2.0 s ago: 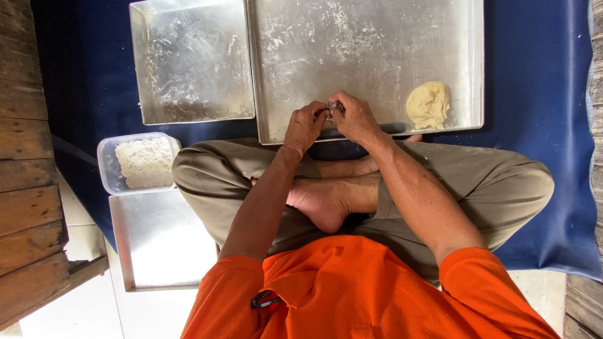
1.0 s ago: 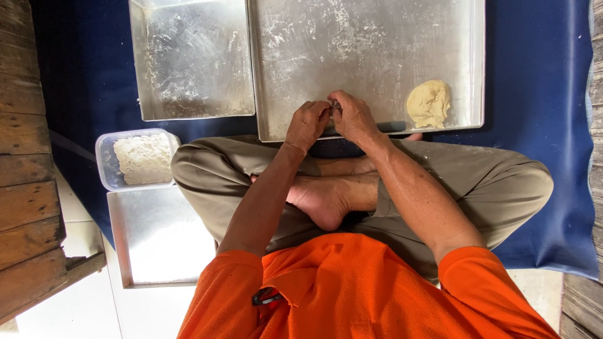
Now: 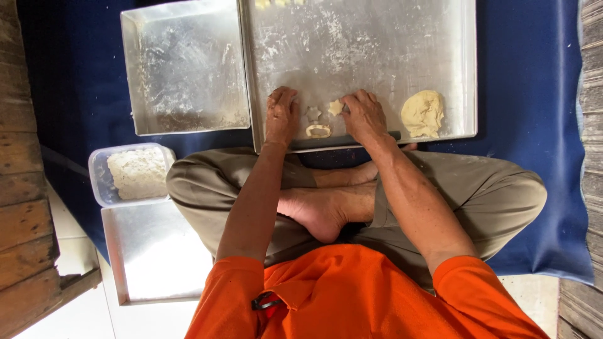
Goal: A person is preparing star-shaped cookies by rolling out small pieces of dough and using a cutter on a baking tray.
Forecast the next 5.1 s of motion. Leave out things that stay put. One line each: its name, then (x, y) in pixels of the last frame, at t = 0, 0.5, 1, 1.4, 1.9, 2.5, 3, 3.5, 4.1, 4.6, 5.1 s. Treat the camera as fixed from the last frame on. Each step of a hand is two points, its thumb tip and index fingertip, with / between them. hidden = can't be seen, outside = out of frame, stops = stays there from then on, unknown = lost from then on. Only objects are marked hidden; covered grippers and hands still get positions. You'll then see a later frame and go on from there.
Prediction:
star-shaped dough cookie: (335, 107) (361, 71) (398, 21) outside outside outside outside stops
large lump of dough: (422, 113) (422, 113) (422, 113) (422, 113) (422, 113) (422, 113) (422, 113) (422, 113) (422, 113) (410, 113) (408, 111)
left hand: (296, 101)/(297, 93) (302, 94)/(296, 85) (303, 94)/(294, 85) (304, 94)/(296, 84) (306, 93)/(296, 82) (307, 92)/(297, 81) (300, 89)/(297, 80) (298, 79)/(298, 81) (301, 100)/(299, 99) (285, 110)/(281, 112) (327, 132)/(312, 123)
right hand: (344, 115)/(343, 101) (371, 77)/(369, 66) (387, 38)/(410, 21) outside outside outside outside (410, 75)/(409, 68) (406, 120)/(423, 114) (425, 120)/(430, 107) (420, 119)/(422, 112)

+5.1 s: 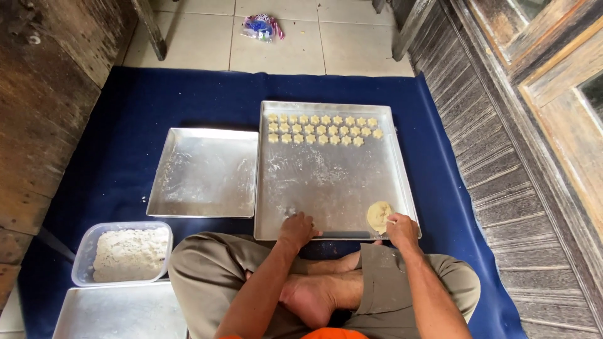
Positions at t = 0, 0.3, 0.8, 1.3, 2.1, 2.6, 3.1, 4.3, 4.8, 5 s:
large lump of dough: (379, 216) (381, 218) (383, 217) (389, 206) (388, 216) stops
left hand: (319, 232)/(306, 225) (314, 223)/(309, 223) (375, 224)/(374, 210) (376, 219)/(381, 222) (333, 215)/(340, 213) (342, 230)/(342, 221) (342, 228)/(337, 223) (333, 219)/(336, 213) (335, 213)/(343, 218) (328, 213)/(339, 223)
right hand: (387, 223)/(388, 218) (389, 224)/(389, 220) (394, 219)/(392, 219) (397, 217)/(395, 215) (341, 221)/(337, 219) (351, 222)/(356, 209) (349, 216)/(341, 213) (337, 225)/(338, 212) (334, 232)/(335, 217) (337, 224)/(340, 216)

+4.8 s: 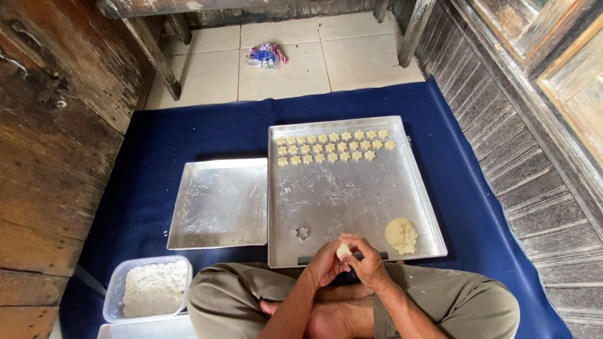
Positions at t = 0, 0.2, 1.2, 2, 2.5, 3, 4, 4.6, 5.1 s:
small piece of dough: (343, 250) (347, 245) (348, 242) (348, 244) (347, 238) (346, 241) stops
left hand: (343, 237)/(352, 242) (336, 238)/(349, 247) (342, 245)/(344, 243) (341, 243)/(345, 247) (343, 243)/(344, 243) (343, 244)/(344, 238) (339, 242)/(344, 241) (337, 241)/(339, 238) (337, 243)/(344, 243)
right hand: (344, 258)/(343, 241) (346, 249)/(349, 240) (352, 245)/(351, 234) (355, 244)/(347, 237) (352, 248)/(348, 233) (354, 242)/(351, 231) (348, 247)/(353, 235) (349, 247)/(345, 229) (350, 244)/(348, 237)

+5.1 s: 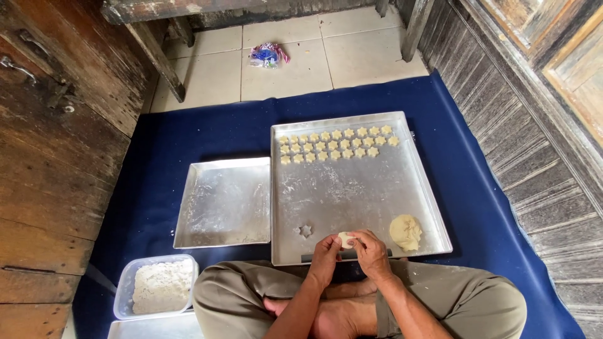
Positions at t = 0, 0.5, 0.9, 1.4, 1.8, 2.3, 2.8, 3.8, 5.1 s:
right hand: (352, 242)/(350, 235) (354, 244)/(351, 234) (356, 241)/(360, 232) (350, 246)/(352, 231) (348, 246)/(347, 239) (347, 247)/(349, 233) (356, 242)/(354, 238) (352, 244)/(350, 248) (349, 250)/(348, 240)

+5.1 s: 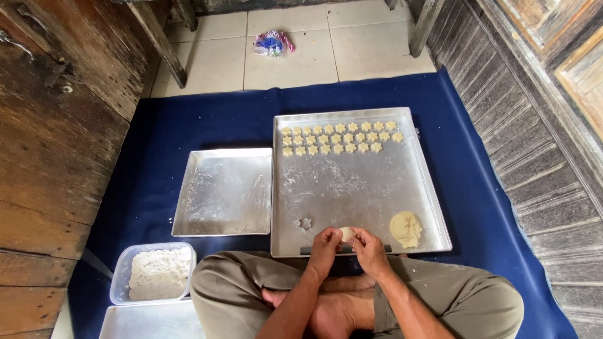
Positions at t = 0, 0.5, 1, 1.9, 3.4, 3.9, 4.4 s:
small piece of dough: (346, 234) (345, 248) (345, 239) (342, 245) (343, 247) (340, 246) (337, 248)
left hand: (340, 233)/(342, 239) (337, 239)/(341, 248) (341, 246)/(342, 245) (339, 243)/(341, 241) (337, 244)/(340, 244) (329, 239)/(336, 240) (334, 244)/(338, 244)
right hand: (349, 241)/(349, 231) (341, 253)/(347, 240) (342, 244)/(350, 233) (343, 248)/(345, 243) (346, 246)/(347, 238) (348, 243)/(349, 241) (341, 245)/(343, 240)

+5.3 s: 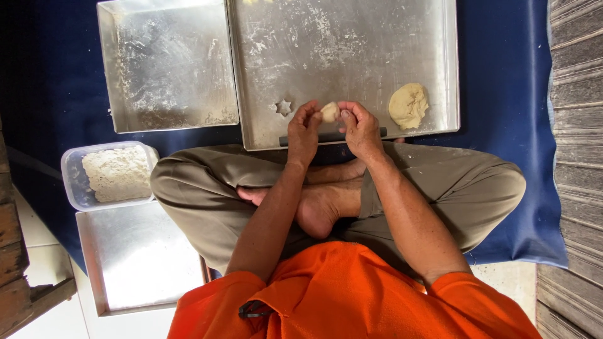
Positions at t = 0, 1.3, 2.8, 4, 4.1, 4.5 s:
thin dark gray rolling pin: (333, 137) (339, 136) (327, 116) (325, 96) (324, 93) (326, 86)
left hand: (318, 113)/(315, 102) (333, 112)/(328, 105) (310, 118)/(296, 101) (302, 84)/(296, 63) (301, 79)/(296, 59) (298, 65)/(292, 45)
right hand: (346, 111)/(339, 105) (343, 129)/(344, 129) (341, 93)/(341, 81) (336, 64)/(344, 43) (336, 59)/(343, 39) (338, 46)/(342, 29)

